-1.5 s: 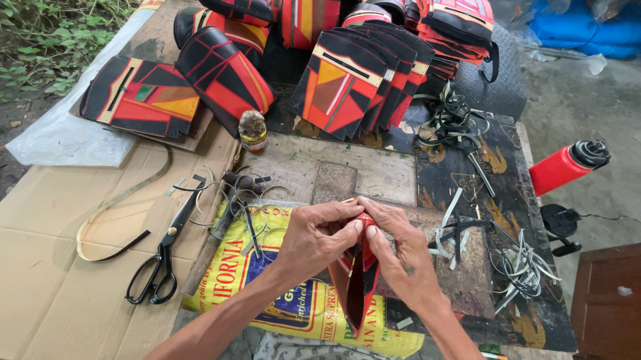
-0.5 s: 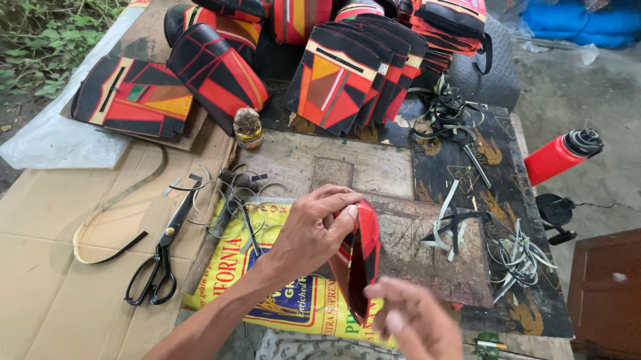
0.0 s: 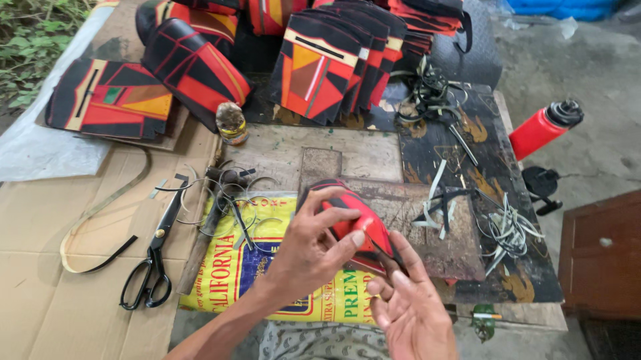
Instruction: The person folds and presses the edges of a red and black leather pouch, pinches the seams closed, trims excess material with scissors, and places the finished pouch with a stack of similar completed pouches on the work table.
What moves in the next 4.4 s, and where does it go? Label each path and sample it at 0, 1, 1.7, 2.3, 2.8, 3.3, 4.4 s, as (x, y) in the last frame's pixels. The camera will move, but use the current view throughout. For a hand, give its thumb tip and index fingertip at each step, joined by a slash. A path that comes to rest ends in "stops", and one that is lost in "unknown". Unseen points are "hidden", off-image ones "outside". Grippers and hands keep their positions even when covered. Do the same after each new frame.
red and black leather pouch: (351, 225) (348, 233) (347, 233) (336, 223) (344, 228) (344, 224) (348, 217)
left hand: (358, 238)/(356, 215) (376, 283)/(379, 260) (372, 274)/(378, 257) (341, 264)/(347, 236) (326, 248)/(335, 224) (327, 211)/(345, 196) (340, 155)/(354, 158)
right hand: (400, 277)/(395, 235) (389, 293)/(388, 260) (392, 288)/(382, 257) (399, 269)/(382, 236) (453, 219)/(446, 213) (429, 219)/(427, 212) (443, 215)/(439, 207)

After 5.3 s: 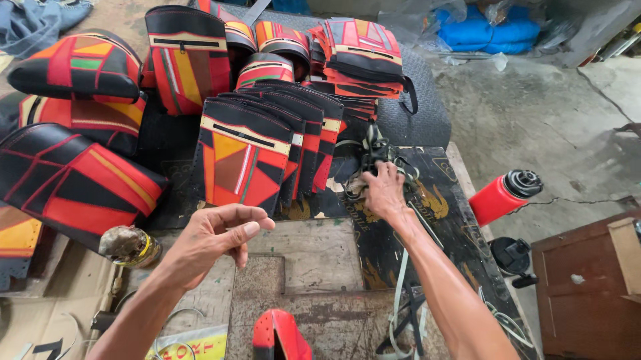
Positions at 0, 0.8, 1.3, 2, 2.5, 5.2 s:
tangled bundle of black and grey strips: (377, 163) (418, 108) (355, 152) (355, 151) (374, 167) (397, 132)
left hand: (251, 224)/(263, 219) (404, 151)/(382, 75) (325, 92)/(317, 91) (312, 51)/(299, 55) (320, 82)/(309, 87) unknown
right hand: (374, 188)/(364, 167) (454, 13)/(435, 30) (494, 57)/(465, 48) (513, 63)/(498, 57) (508, 77)/(480, 83) (394, 131)/(393, 133)

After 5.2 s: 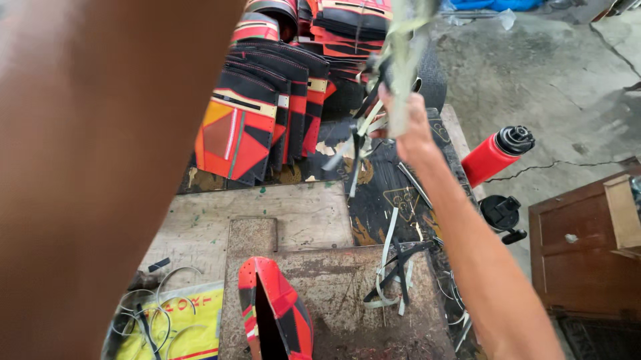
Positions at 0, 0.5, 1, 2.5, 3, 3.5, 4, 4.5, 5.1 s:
red and black leather pouch: (272, 312) (272, 312) (272, 312) outside outside outside outside outside outside
tangled bundle of black and grey strips: (386, 90) (358, 133) (350, 150) stops
right hand: (382, 89)/(382, 92) (364, 154)/(376, 151) (377, 292)/(369, 281) outside/(345, 338) outside outside outside outside outside

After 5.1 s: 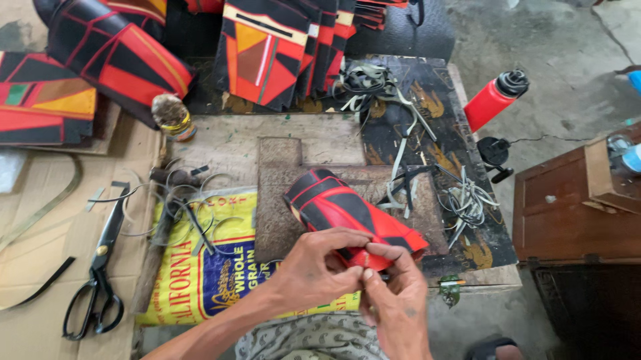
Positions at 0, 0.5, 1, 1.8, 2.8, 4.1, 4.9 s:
red and black leather pouch: (351, 217) (323, 209) (315, 200) (315, 200) (315, 200) (325, 203) (337, 198)
short black leather strip: (407, 178) (407, 178) (403, 178) (401, 187) (444, 189) (265, 208) (279, 177)
left hand: (359, 269)/(366, 242) (326, 230)/(333, 220) (379, 188)/(379, 184) (382, 196)/(382, 194) (385, 224)/(388, 226) (278, 177)/(279, 185) (287, 162)/(290, 170)
right hand: (367, 272)/(369, 251) (304, 278)/(303, 266) (324, 303)/(328, 277) (426, 172)/(427, 174) (445, 183)/(453, 177) (352, 278)/(358, 257) (359, 239)/(359, 239)

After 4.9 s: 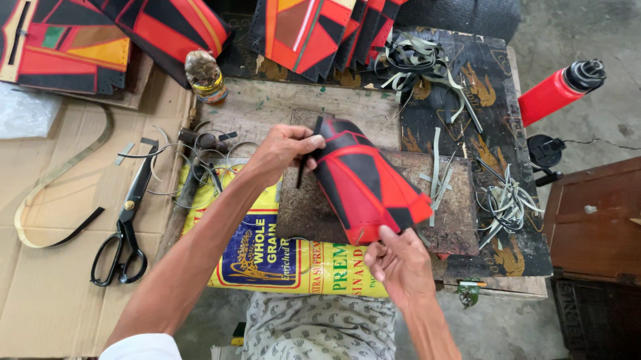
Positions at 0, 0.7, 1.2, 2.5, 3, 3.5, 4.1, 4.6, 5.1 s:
red and black leather pouch: (366, 182) (366, 184) (361, 186) (343, 184) (342, 184) (343, 184) (351, 176) (352, 172) (354, 168)
short black leather strip: (307, 153) (310, 157) (313, 156) (335, 244) (334, 242) (334, 250) (346, 235) (346, 228) (355, 221)
left hand: (318, 138)/(320, 147) (326, 142)/(324, 152) (326, 141)/(326, 148) (332, 250)/(338, 256) (331, 249)/(337, 253) (332, 250)/(338, 254) (337, 257)/(339, 259) (336, 249)/(341, 244) (345, 241)/(348, 235)
right hand: (384, 228)/(384, 227) (360, 242)/(378, 210) (367, 235)/(379, 235) (355, 234)/(352, 232) (353, 234)/(351, 231) (342, 236)/(354, 242) (361, 217)/(367, 222) (368, 213)/(369, 219) (373, 207)/(375, 210)

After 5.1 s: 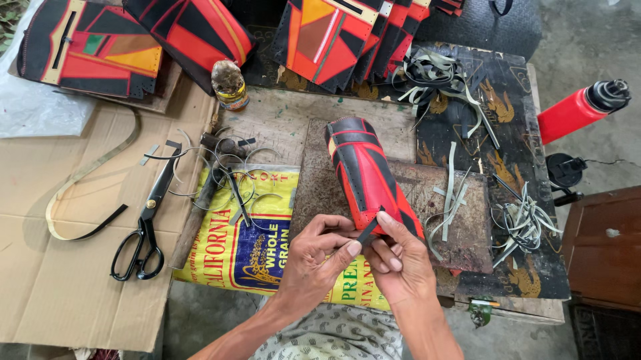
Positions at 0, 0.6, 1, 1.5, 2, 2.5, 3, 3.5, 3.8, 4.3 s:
red and black leather pouch: (369, 178) (371, 174) (374, 176) (380, 180) (381, 179) (385, 178) (384, 180) (383, 182) (376, 180) (362, 193)
short black leather strip: (368, 231) (381, 227) (385, 229) (410, 228) (417, 227) (428, 222) (424, 219) (416, 213) (410, 212) (389, 234)
left hand: (356, 251)/(360, 245) (365, 240)/(367, 238) (373, 238)/(372, 235) (388, 235)/(385, 231) (397, 230)/(389, 223) (410, 227)/(401, 218) (383, 211)/(382, 204) (371, 196)/(396, 164) (362, 200)/(383, 168) (341, 222)/(364, 192)
right hand: (386, 218)/(388, 221) (403, 214)/(401, 216) (401, 220)/(398, 221) (438, 220)/(429, 217) (447, 224)/(445, 228) (437, 229)/(436, 230) (404, 219)/(416, 213) (396, 220)/(416, 202) (387, 226)/(408, 201) (381, 253)/(386, 227)

